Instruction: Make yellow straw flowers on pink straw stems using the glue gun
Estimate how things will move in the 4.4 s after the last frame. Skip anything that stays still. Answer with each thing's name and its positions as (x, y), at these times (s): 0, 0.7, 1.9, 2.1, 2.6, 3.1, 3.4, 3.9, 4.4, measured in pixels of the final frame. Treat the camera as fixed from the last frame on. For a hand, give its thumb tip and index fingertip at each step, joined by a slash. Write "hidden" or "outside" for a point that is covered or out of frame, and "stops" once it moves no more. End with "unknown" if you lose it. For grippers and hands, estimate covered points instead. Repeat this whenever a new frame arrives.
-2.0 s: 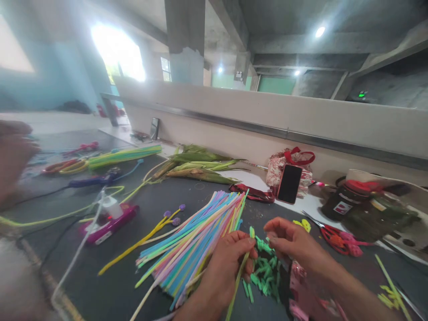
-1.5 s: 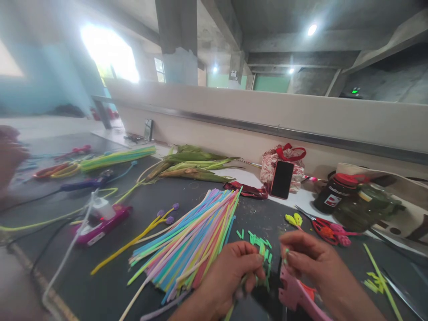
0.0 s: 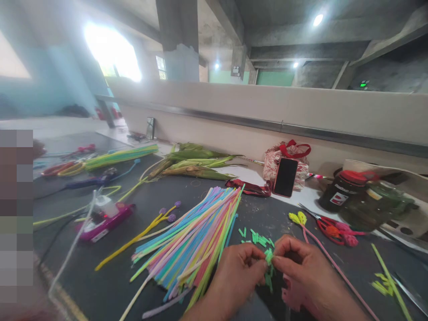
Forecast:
yellow-green straw stem with green bud: (265, 266) (265, 263) (264, 263) (264, 263) (264, 260) (266, 261) (266, 260) (267, 259) (246, 263)
left hand: (266, 266)/(269, 270) (265, 258)/(270, 273) (265, 264)/(270, 270) (266, 265)/(268, 269) (264, 260)/(262, 262) (266, 261)/(263, 264) (271, 263)/(262, 273) (272, 258)/(264, 276) (259, 242)/(255, 255)
right hand: (273, 261)/(278, 266) (272, 260)/(276, 266) (272, 256)/(275, 266) (273, 258)/(274, 266) (275, 248)/(273, 259) (273, 256)/(270, 259) (278, 251)/(275, 256) (277, 253)/(272, 255) (288, 238)/(282, 243)

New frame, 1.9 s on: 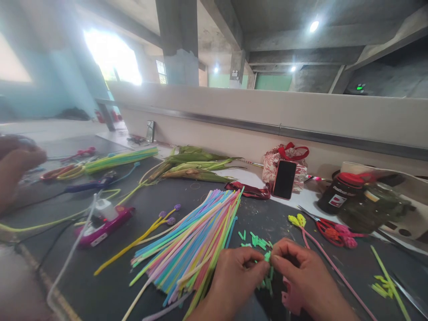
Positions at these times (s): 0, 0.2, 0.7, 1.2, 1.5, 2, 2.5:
yellow-green straw stem with green bud: (264, 266) (264, 266) (263, 262) (265, 263) (265, 263) (266, 262) (245, 265)
left hand: (265, 267)/(270, 273) (265, 268)/(268, 271) (264, 262)/(261, 264) (265, 264)/(263, 267) (270, 265)/(262, 276) (272, 260)/(263, 278) (258, 244)/(255, 258)
right hand: (272, 258)/(274, 268) (272, 260)/(274, 269) (274, 251)/(272, 261) (272, 258)/(270, 261) (277, 254)/(274, 258) (276, 256)/(271, 258) (288, 240)/(281, 245)

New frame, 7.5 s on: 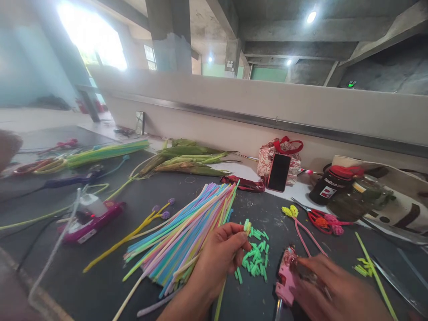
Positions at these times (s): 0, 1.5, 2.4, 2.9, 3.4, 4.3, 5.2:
yellow-green straw stem with green bud: (233, 260) (233, 258) (249, 257) (259, 252) (258, 251) (260, 247) (271, 272)
short green straw piece: hidden hidden (271, 251) (268, 255) (266, 254) (263, 243) hidden
left hand: (249, 234)/(245, 236) (248, 233)/(245, 235) (257, 247)/(255, 249) (259, 250)/(260, 255) (258, 251)/(262, 258) (261, 250)/(265, 263) (268, 278)/(263, 286)
right hand: (302, 271)/(290, 263) (275, 257)/(270, 262) (273, 248)/(275, 250) (268, 249)/(270, 256) (266, 245)/(266, 252) (273, 241)/(266, 238) (280, 290)/(271, 278)

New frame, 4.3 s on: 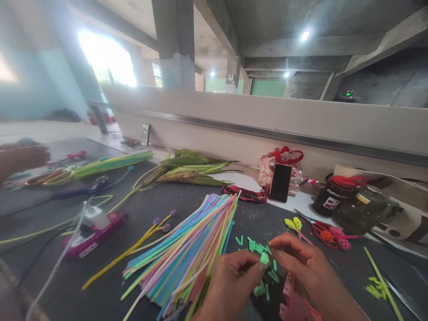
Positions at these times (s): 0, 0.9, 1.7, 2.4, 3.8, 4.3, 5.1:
yellow-green straw stem with green bud: (263, 263) (274, 292) (269, 296) (264, 295) (258, 297) (266, 276) (265, 269)
left hand: (263, 267)/(268, 282) (272, 298)/(266, 308) (272, 300)/(272, 308) (268, 286)/(269, 298) (273, 291)/(269, 296) (265, 282)/(262, 287) (261, 273)/(263, 276)
right hand: (276, 257)/(269, 254) (285, 312)/(274, 298) (280, 305)/(278, 306) (274, 293)/(270, 292) (279, 287)/(262, 263) (282, 288)/(263, 261) (277, 282)/(266, 243)

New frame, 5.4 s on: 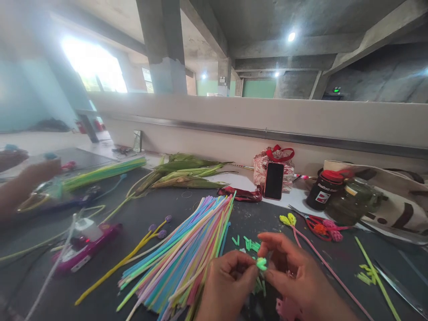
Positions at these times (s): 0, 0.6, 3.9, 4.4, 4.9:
yellow-green straw stem with green bud: (259, 267) (259, 266) (251, 261) (229, 268) (233, 274)
left hand: (254, 270)/(257, 273) (255, 268)/(256, 274) (255, 263)/(248, 271) (241, 245)/(235, 256) (245, 249)/(238, 262)

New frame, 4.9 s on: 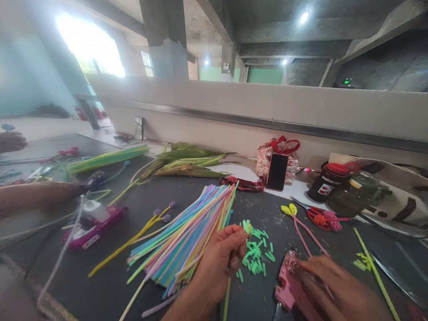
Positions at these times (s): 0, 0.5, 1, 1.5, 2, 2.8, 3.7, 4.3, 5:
yellow-green straw stem with green bud: (236, 256) (238, 254) (250, 247) (252, 241) (257, 246) (255, 243) (255, 243) (256, 243) (258, 249)
pink glue gun: (294, 289) (286, 279) (286, 279) (286, 279) (286, 279) hidden hidden hidden hidden
short green straw piece: hidden hidden (267, 236) (266, 239) (266, 249) (260, 242) (259, 239) (259, 242) (261, 245)
left hand: (248, 234)/(241, 245) (250, 237)/(244, 246) (254, 241)/(248, 251) (255, 242)/(249, 252) (258, 248)/(251, 258) (255, 243)/(249, 255) (257, 241)/(253, 250) (257, 240)/(251, 251) (260, 245)/(254, 256)
right hand: (297, 272)/(285, 268) (262, 239)/(258, 244) (267, 239)/(262, 233) (269, 233)/(269, 238) (268, 245)/(273, 250) (272, 264)/(263, 251) (272, 255)/(260, 250) (275, 256)/(266, 255) (260, 254)/(255, 250)

